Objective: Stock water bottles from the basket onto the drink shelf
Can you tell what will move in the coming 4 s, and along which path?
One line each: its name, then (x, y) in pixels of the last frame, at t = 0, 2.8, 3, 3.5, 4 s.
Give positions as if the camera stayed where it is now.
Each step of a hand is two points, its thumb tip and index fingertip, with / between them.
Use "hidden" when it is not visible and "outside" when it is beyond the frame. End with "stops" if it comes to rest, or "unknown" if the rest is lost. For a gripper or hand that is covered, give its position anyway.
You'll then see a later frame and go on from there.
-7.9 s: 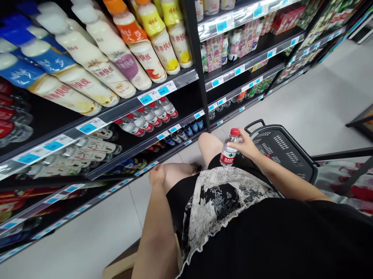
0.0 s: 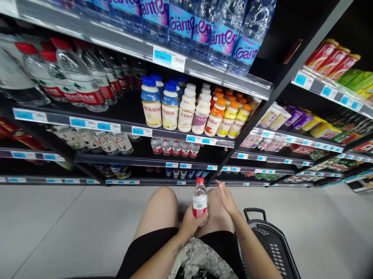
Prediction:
small red-capped water bottle: (200, 200) (206, 198) (203, 199) (195, 194) (212, 165)
left hand: (209, 214)/(204, 206) (207, 199)/(211, 208) (200, 201)/(195, 206) (168, 193)/(158, 193) (165, 190)/(158, 191)
right hand: (219, 186)/(215, 183) (204, 192)/(200, 198) (201, 195)/(201, 194) (191, 189)/(192, 190) (205, 166)/(212, 163)

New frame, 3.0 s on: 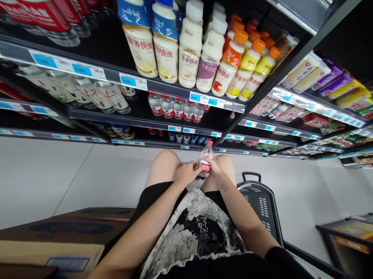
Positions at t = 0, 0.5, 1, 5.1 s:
small red-capped water bottle: (205, 160) (197, 156) (215, 130) hidden
left hand: (202, 162)/(197, 166) (170, 153)/(160, 152) (167, 150)/(160, 151) unknown
right hand: (203, 157)/(203, 156) (193, 151)/(194, 152) (208, 130)/(215, 128) unknown

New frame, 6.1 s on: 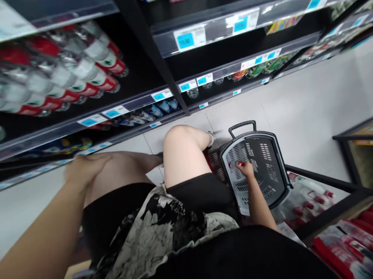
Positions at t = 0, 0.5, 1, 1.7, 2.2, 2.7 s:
small red-capped water bottle: (236, 165) (241, 186) (206, 184) (127, 118) (104, 92) (82, 67)
right hand: (237, 166)/(238, 162) (261, 203)/(257, 178) (244, 196)/(242, 202) (146, 111)/(146, 123) unknown

